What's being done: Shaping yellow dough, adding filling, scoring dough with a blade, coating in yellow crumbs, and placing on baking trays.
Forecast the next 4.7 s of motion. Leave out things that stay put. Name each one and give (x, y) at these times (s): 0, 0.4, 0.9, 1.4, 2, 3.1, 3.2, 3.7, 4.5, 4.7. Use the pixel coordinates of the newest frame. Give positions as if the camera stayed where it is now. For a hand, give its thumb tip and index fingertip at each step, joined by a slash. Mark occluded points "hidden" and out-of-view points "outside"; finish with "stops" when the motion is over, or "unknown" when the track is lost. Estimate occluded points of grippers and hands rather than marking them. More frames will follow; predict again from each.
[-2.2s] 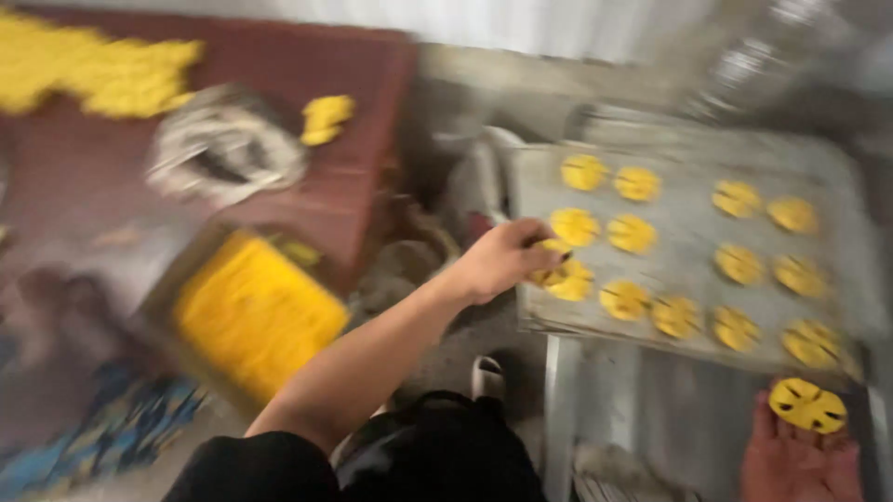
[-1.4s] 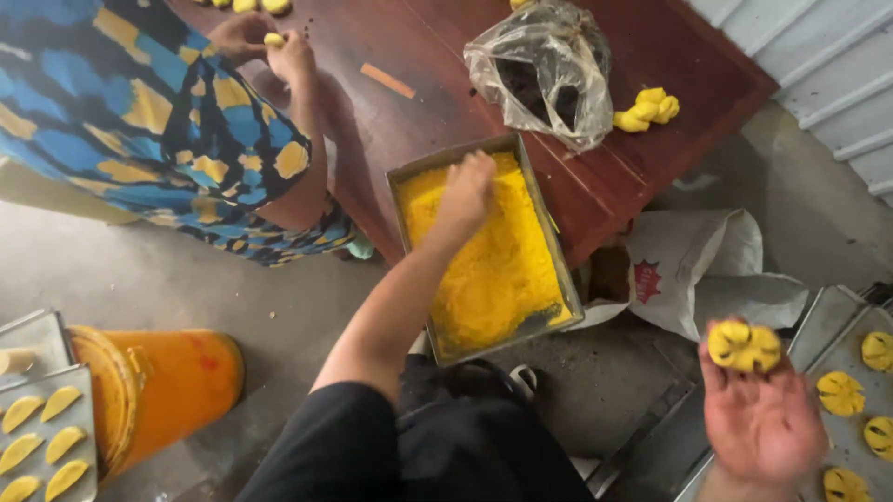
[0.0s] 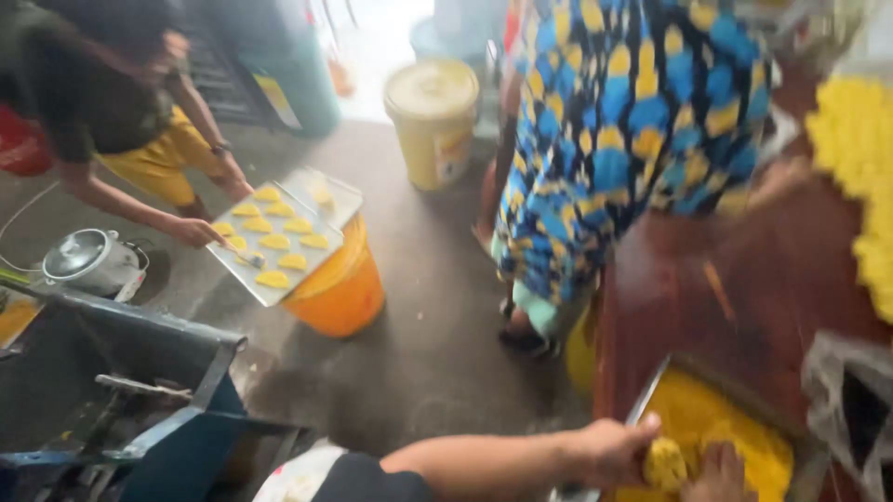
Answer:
scored yellow dough round: (664, 463) (647, 442) (640, 423) (642, 440) (685, 492) (716, 456) (731, 471) outside outside outside
left hand: (651, 418)/(663, 443) (636, 403)/(653, 427) (637, 415)/(651, 428) (631, 455)/(640, 442) outside/(697, 486) (689, 463)/(725, 456) (706, 479)/(744, 475) outside outside outside
right hand: (688, 457)/(712, 440) (654, 468)/(669, 440) (689, 493)/(690, 483) outside outside outside outside outside unknown

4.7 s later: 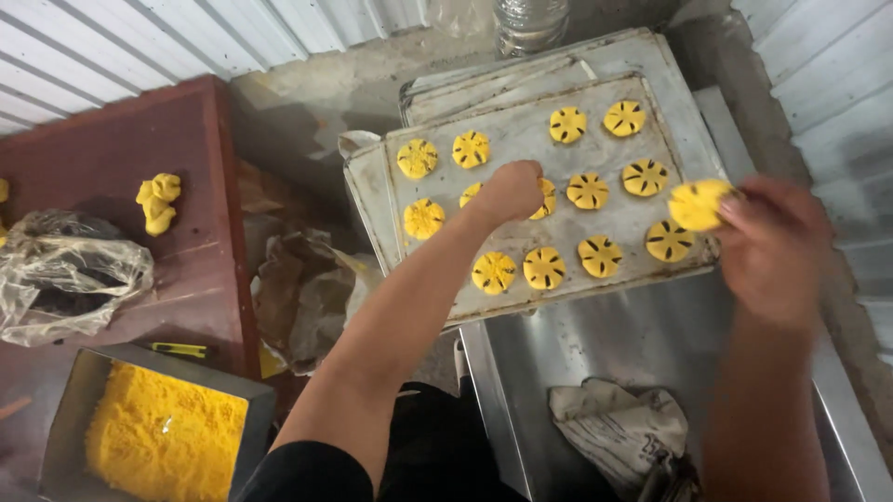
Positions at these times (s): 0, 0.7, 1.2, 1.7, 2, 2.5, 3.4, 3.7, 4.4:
scored yellow dough round: (541, 198) (534, 181) (534, 181) (534, 181) (534, 181) (534, 181) (534, 181) hidden hidden
scored yellow dough round: (700, 204) (512, 122) (528, 120) (528, 120) (528, 120) (528, 120) hidden hidden hidden
scored yellow dough round: (587, 191) (587, 191) (587, 191) (590, 181) (588, 190) (409, 273) (170, 470) (167, 445) (162, 396)
scored yellow dough round: (567, 125) (567, 125) (567, 125) (567, 125) (567, 125) (580, 104) (311, 315) (203, 404) (125, 340)
left hand: (531, 191)/(534, 185) (382, 279)/(394, 245) (307, 329)/(307, 295) (496, 263)/(501, 226) (567, 222)/(530, 165) (403, 282)/(415, 268) (170, 461)/(182, 438) (207, 427)/(176, 409) (199, 392)/(181, 373)
right hand: (738, 207)/(749, 185) (518, 108)/(529, 98) (554, 94)/(556, 85) (590, 175)/(591, 158) (585, 202)/(585, 180) (577, 99)/(587, 80) (337, 308)/(313, 298) (232, 391)/(207, 397) (164, 317)/(123, 332)

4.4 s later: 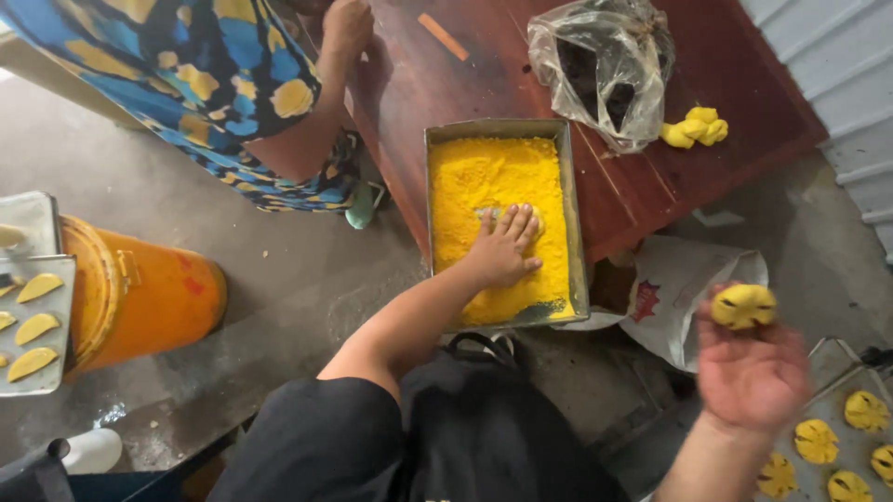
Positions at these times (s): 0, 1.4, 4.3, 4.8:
scored yellow dough round: (527, 223) (451, 207) hidden hidden
scored yellow dough round: (744, 305) (526, 229) hidden hidden
left hand: (543, 257)/(535, 218) (456, 229)/(460, 198) (493, 214)/(502, 210) (473, 211)/(485, 218)
right hand: (781, 340)/(767, 314) (524, 234)/(527, 220) unknown

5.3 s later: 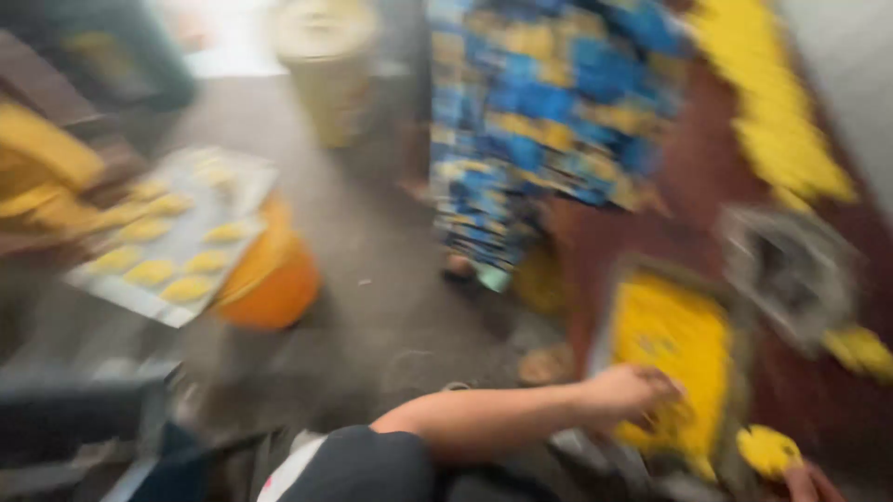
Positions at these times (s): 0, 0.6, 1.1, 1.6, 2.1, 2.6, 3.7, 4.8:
scored yellow dough round: (767, 450) outside outside outside outside stops
left hand: (674, 402)/(680, 403) outside outside outside outside outside outside outside

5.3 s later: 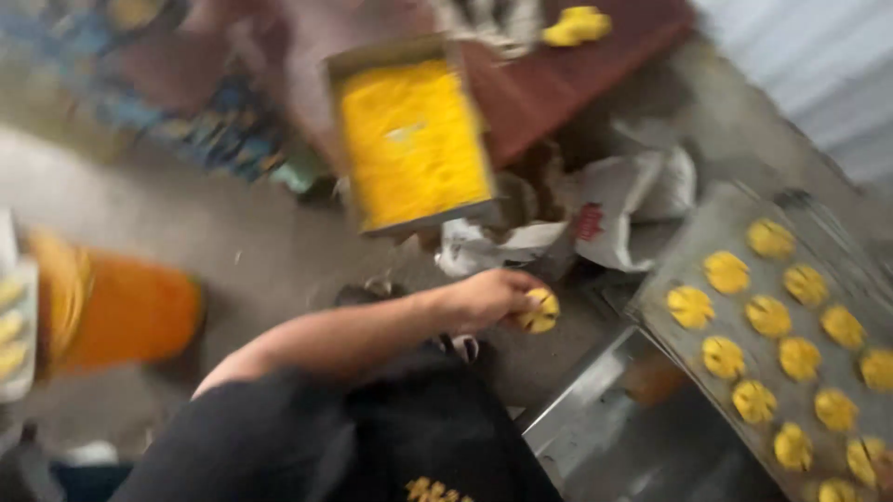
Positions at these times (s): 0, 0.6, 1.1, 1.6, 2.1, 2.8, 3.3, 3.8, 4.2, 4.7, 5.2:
scored yellow dough round: (539, 310) (386, 100) (368, 112) (350, 125) (331, 138) (327, 140) (349, 149) (337, 140) (339, 130) (446, 220) (560, 316)
scored yellow dough round: (871, 460) (605, 358) (534, 252) (531, 169) (392, 74) (393, 147) (399, 155) (406, 139) (412, 140) (509, 240) outside
left hand: (534, 303)/(545, 295) (391, 108)/(403, 95) (453, 132)/(448, 99) (445, 132)/(444, 123) (305, 119)/(344, 132) (306, 121)/(336, 132) (343, 162)/(352, 142) (343, 158)/(352, 139) (335, 148)/(348, 137) (392, 194)/(416, 185) (549, 306)/(566, 304)
right hand: (857, 425)/(854, 390) (626, 377)/(635, 369) (586, 299)/(566, 250) (609, 205)/(553, 172) (375, 109)/(399, 62) (375, 198)/(388, 156) (398, 179)/(400, 173) (426, 135)/(430, 130) (435, 142)/(438, 134) (536, 262)/(540, 253) outside

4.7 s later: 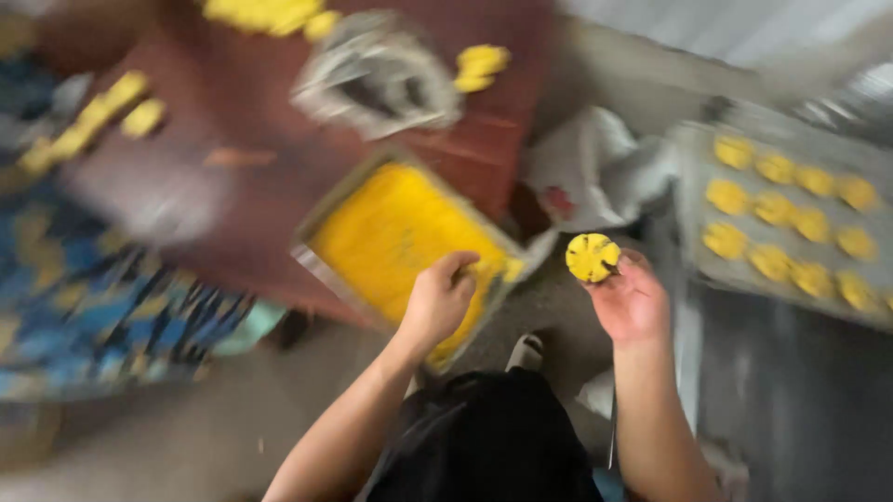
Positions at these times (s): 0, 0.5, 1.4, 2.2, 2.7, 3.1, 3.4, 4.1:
scored yellow dough round: (522, 274) (656, 285) (851, 265) (880, 206) (887, 203) stops
scored yellow dough round: (593, 257) outside (843, 252) (843, 254) (843, 254) (862, 263) (882, 252) (882, 252)
scored yellow dough round: (855, 291) (855, 291) (855, 291) (855, 291) (855, 291) (855, 291) (855, 291) (875, 288)
scored yellow dough round: hidden (874, 311) (874, 311) (874, 311) (874, 311) (874, 311) (874, 311) (888, 297)
left hand: (468, 285)/(477, 263) (643, 283)/(650, 272) (833, 265)/(837, 253) (881, 190)/(870, 190) (879, 215)/(876, 211) (872, 246)/(863, 245) outside (882, 295)/(865, 286)
right hand: (622, 259)/(623, 250) outside (856, 247)/(860, 247) (812, 469)/(793, 465) (887, 450)/(878, 450) (837, 433)/(827, 433) (850, 436)/(845, 430) (892, 298)/outside

